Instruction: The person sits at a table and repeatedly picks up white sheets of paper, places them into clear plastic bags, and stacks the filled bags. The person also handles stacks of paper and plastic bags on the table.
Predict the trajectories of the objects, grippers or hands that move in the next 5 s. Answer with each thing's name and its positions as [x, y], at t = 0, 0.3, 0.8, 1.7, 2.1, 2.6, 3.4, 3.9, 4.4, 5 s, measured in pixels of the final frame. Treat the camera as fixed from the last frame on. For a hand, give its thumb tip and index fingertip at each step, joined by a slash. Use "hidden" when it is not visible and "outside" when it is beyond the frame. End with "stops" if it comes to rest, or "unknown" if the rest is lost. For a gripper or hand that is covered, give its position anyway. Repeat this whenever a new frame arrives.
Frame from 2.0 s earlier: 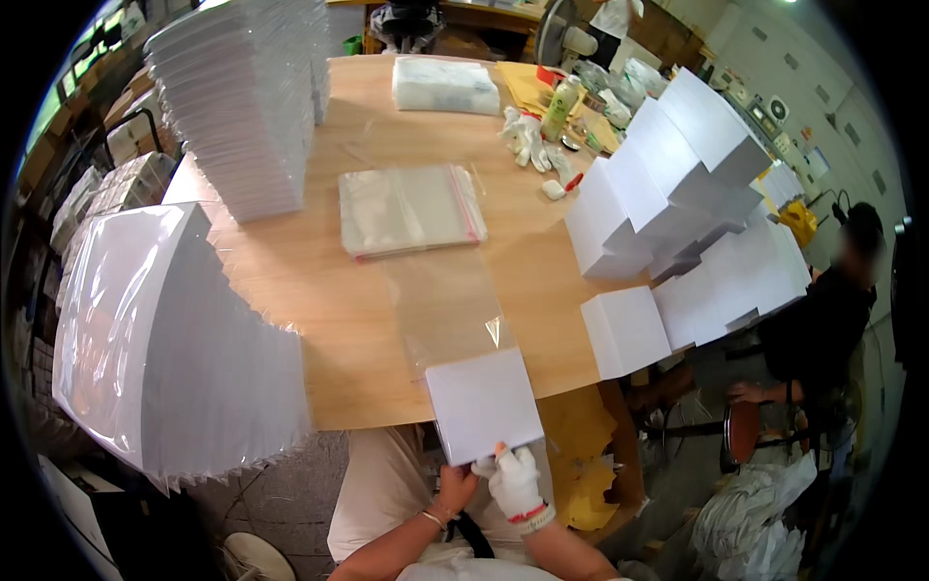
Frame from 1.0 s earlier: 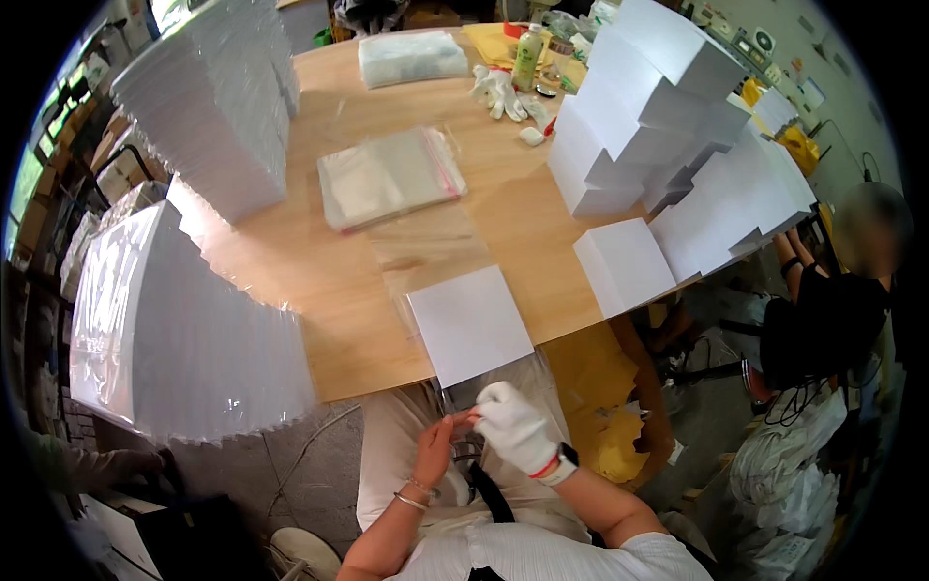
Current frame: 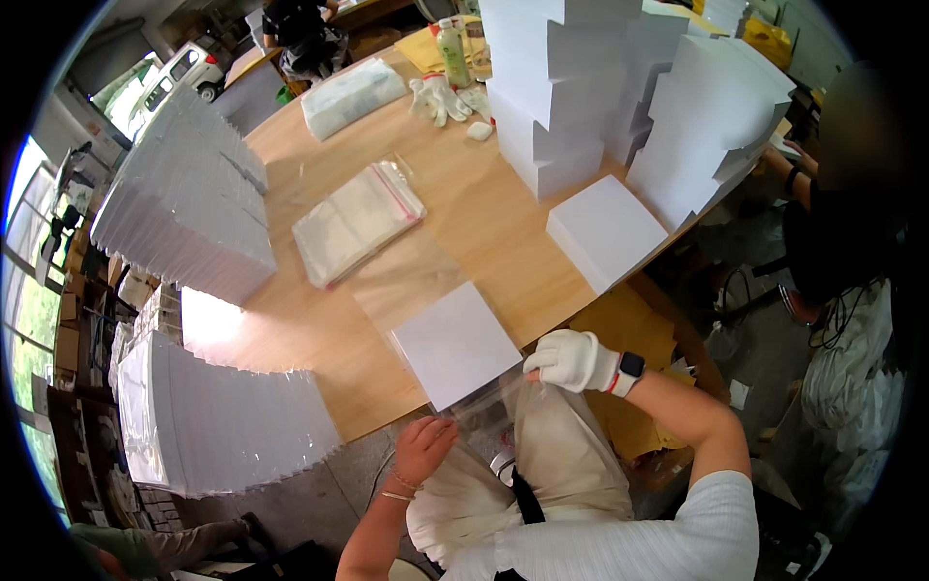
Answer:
bundle of white paper sheets: [456, 346] [460, 346] [455, 340] [147, 415] stops
clear plastic bag: [462, 356] [461, 347] [453, 341] [147, 416] stops
bundle of white paper sheets: [610, 228] [610, 228] [610, 228] [610, 228] [610, 228] [610, 228] [616, 263] [608, 257] [640, 297] [504, 388]
left hand: [450, 435]/[456, 428] [431, 399]/[433, 403] [417, 400]/[410, 387] [131, 433]/[132, 405] [172, 508]/[156, 497] [628, 314]/[640, 300] [591, 311]/[612, 308] [589, 307]/[595, 303] [571, 387]/[574, 371] [438, 353]/[430, 345]
right hand: [542, 376]/[542, 372] [523, 340]/[532, 338] [509, 336]/[524, 334] [167, 398]/[172, 387] [401, 390]/[391, 385] [627, 292]/[626, 276] [628, 333]/[626, 314] [669, 291]/[640, 311] [675, 320]/[659, 300] [547, 381]/[534, 370]

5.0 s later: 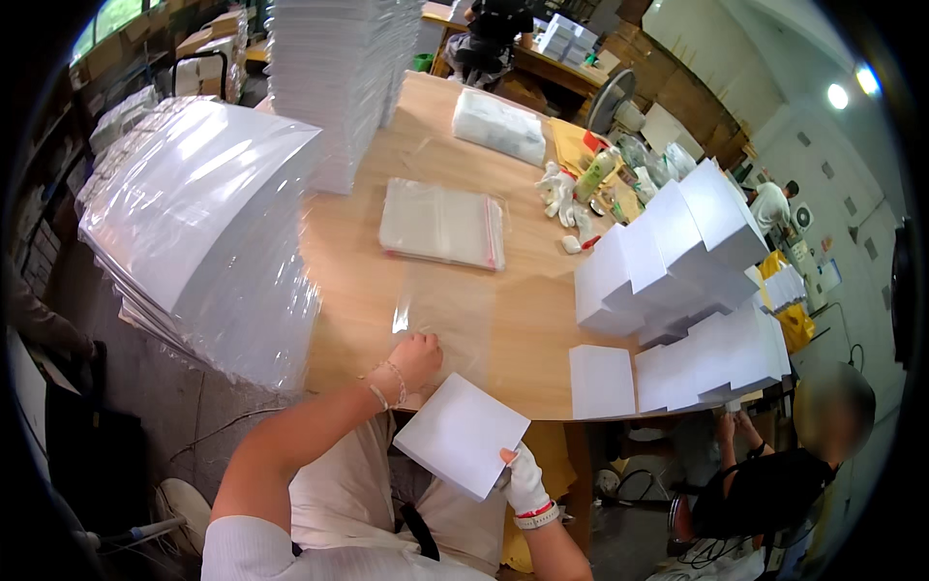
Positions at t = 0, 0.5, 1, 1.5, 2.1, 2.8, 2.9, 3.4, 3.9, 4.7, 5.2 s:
bundle of white paper sheets: [462, 434] [469, 439] [475, 401] [477, 379] [488, 438] [480, 444] [472, 430] [475, 384] [472, 381] stops
clear plastic bag: [443, 320] [444, 328] [451, 326] [471, 330] [471, 368] [463, 375] [462, 376] [468, 391] [468, 394] [461, 392] [460, 382]
left hand: [423, 370]/[422, 359] [421, 370]/[418, 365] [419, 341]/[417, 327] [424, 337]/[421, 352] [437, 428]/[439, 419] [463, 483]/[466, 467] [457, 474]/[462, 463] [456, 471]/[460, 469] [423, 453]/[430, 449] [402, 435]/[419, 427] [407, 402]/[400, 408]
right hand: [506, 451]/[493, 436] [512, 459]/[502, 439] [511, 424]/[500, 415] [515, 400]/[507, 393] [503, 472]/[494, 460] [490, 480]/[485, 473] [480, 470]/[477, 464] [483, 436]/[482, 441] [475, 472]/[470, 471] [518, 444]/[524, 433] [507, 408]/[515, 414]

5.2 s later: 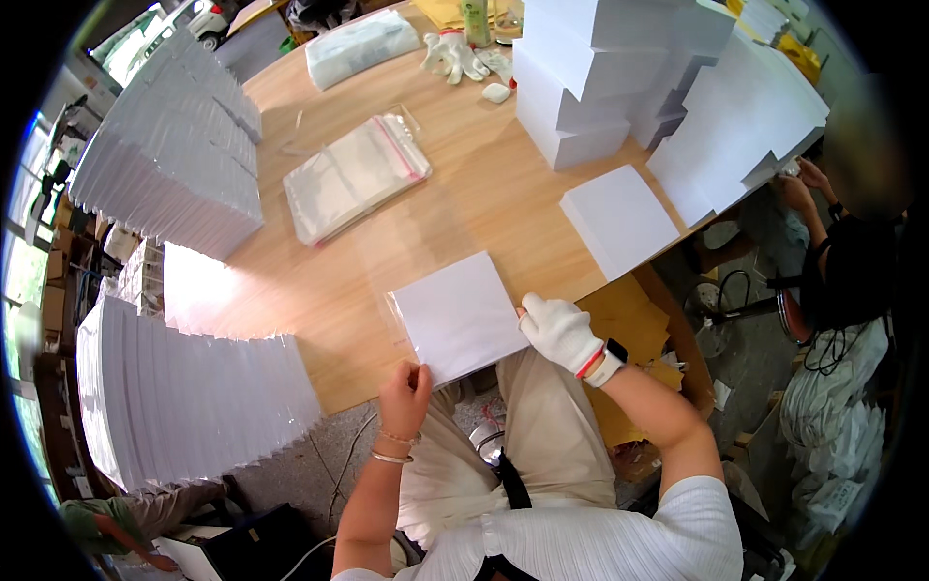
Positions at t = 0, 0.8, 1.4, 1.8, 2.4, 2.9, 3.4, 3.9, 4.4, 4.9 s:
bundle of white paper sheets: [459, 315] [447, 317] [92, 362] [92, 373] stops
clear plastic bag: [459, 315] [449, 314] [93, 360] [92, 373] stops
bundle of white paper sheets: [621, 219] [621, 219] [621, 219] [621, 219] [625, 218] [624, 249] [618, 250] [625, 253] [592, 314] [483, 340]
left hand: [423, 366]/[421, 374] [417, 365]/[399, 341] [81, 415]/[84, 378] [277, 523]/[271, 516] [609, 298]/[622, 279] [599, 287]/[618, 281] [591, 291]/[606, 289] [597, 300]/[603, 286] [430, 312]/[426, 302] [417, 294]/[418, 287]
right hand: [522, 312]/[536, 313] [514, 334]/[510, 303] [106, 392]/[111, 382] [550, 296]/[552, 284] [645, 280]/[648, 263] [632, 314]/[631, 292] [619, 317]/[624, 299] [658, 277]/[642, 275] [637, 341]/[621, 306] [529, 344]/[525, 336]

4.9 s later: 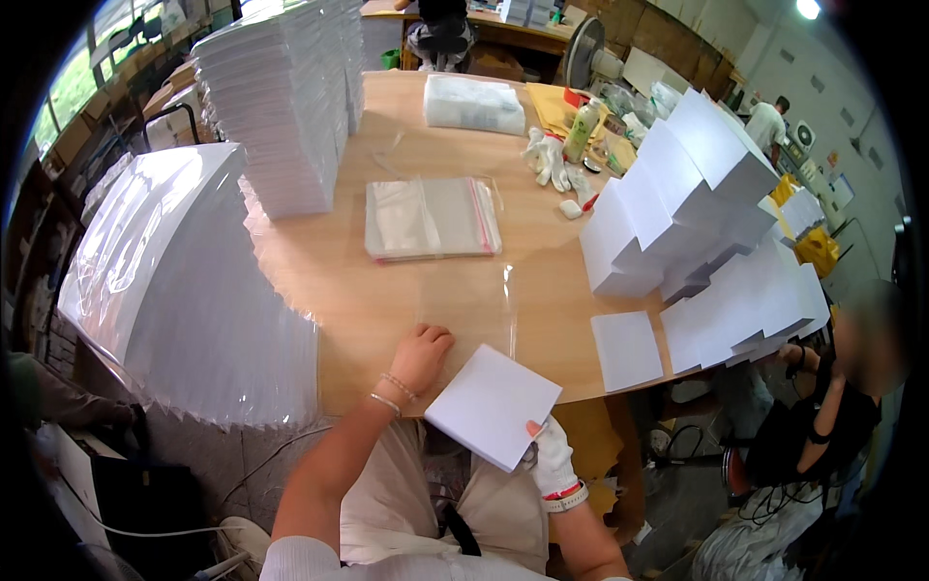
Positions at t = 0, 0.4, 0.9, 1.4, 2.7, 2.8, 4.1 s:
bundle of white paper sheets: [493, 405] [492, 398] [515, 379] [506, 437] [489, 374] stops
clear plastic bag: [462, 320] [462, 313] [474, 330] [480, 364] [491, 391] [492, 390] [490, 379]
left hand: [446, 346]/[449, 340] [437, 342]/[438, 326] [449, 365]/[447, 358] [495, 444]/[497, 435] [447, 454]/[460, 462] [444, 453]/[461, 461] [423, 405]/[421, 405]
right hand: [531, 421]/[524, 415] [532, 415]/[524, 412] [544, 404]/[541, 405] [535, 464]/[524, 461] [463, 463]/[467, 458] [459, 465]/[464, 460] [532, 397]/[543, 402]

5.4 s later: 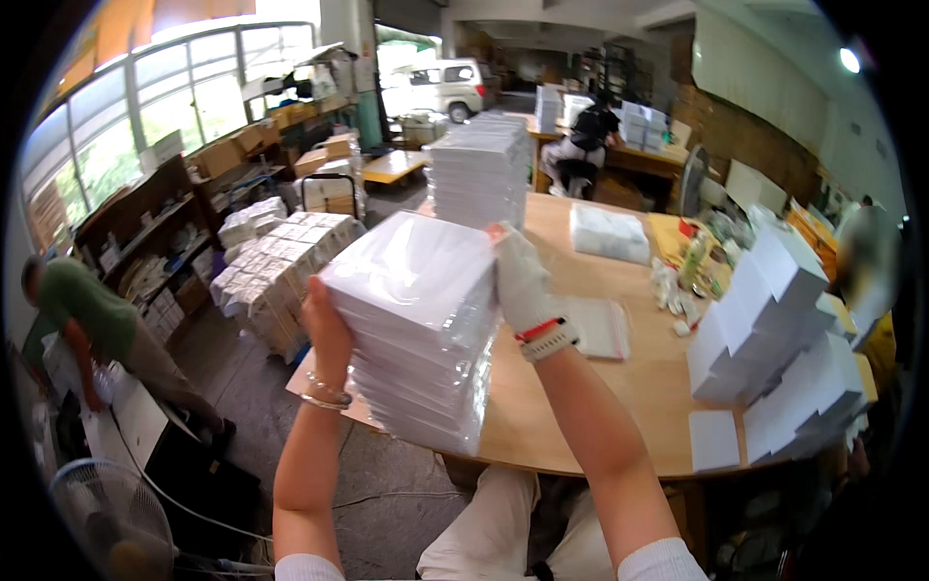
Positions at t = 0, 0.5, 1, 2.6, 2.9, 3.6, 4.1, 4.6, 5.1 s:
bundle of white paper sheets: [713, 439] [713, 439] [701, 450] [626, 450] [627, 456] [608, 483] [601, 481] [604, 457] [607, 442]
clear plastic bag: hidden [579, 420] [579, 420] [590, 414] [587, 417] [596, 460] [595, 475] [598, 470] [598, 459]
left hand: [312, 283]/[330, 278] [500, 478]/[498, 453] [569, 440]/[569, 433] [585, 438]/[576, 441] [580, 445]/[575, 447] [589, 524]/[592, 514] [582, 529]/[586, 523] [586, 516]/[587, 511] [588, 522]/[585, 511]
right hand: [488, 237]/[481, 233] [717, 442]/[718, 443] [730, 469]/[726, 474] [651, 466]/[650, 467] [653, 471]/[651, 471] [627, 510]/[625, 508] [613, 516]/[610, 516] [616, 489]/[613, 491] [615, 485]/[613, 483]

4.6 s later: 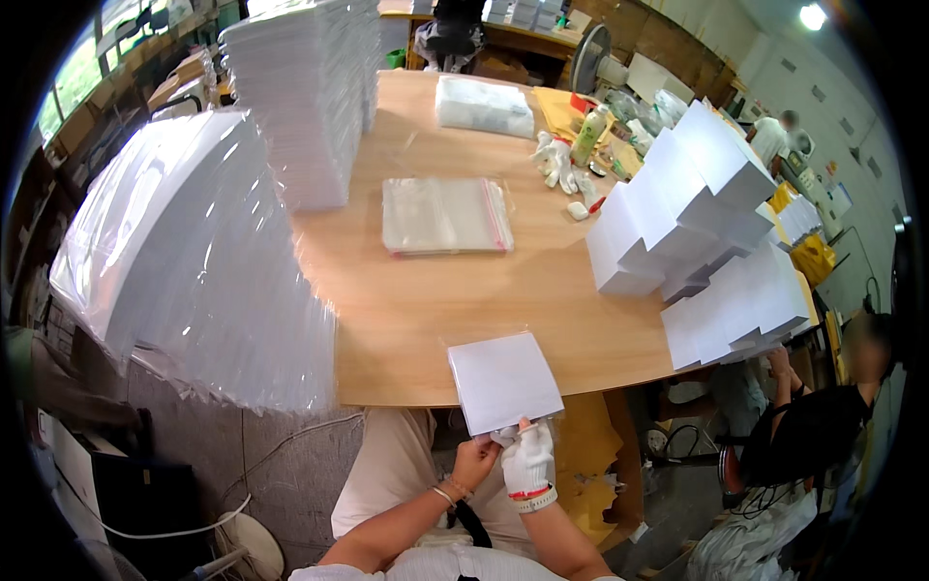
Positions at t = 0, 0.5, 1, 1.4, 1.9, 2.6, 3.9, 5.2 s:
bundle of white paper sheets: [504, 382] [506, 361] [507, 366] [507, 366] [507, 366] [508, 369] hidden hidden
left hand: [498, 443]/[498, 436] [502, 449]/[496, 435] [461, 446]/[472, 451] [449, 447]/[465, 451] [445, 443]/[458, 435] [442, 390]/[436, 392] [58, 205]/[114, 177] [129, 340]/[167, 296]
right hand: [525, 417]/[523, 417] [524, 409]/[522, 405] [495, 451]/[497, 445] [562, 482]/[561, 474] [554, 426]/[561, 422] [547, 393]/[550, 403] [351, 37]/[331, 42] [316, 206]/[304, 203]

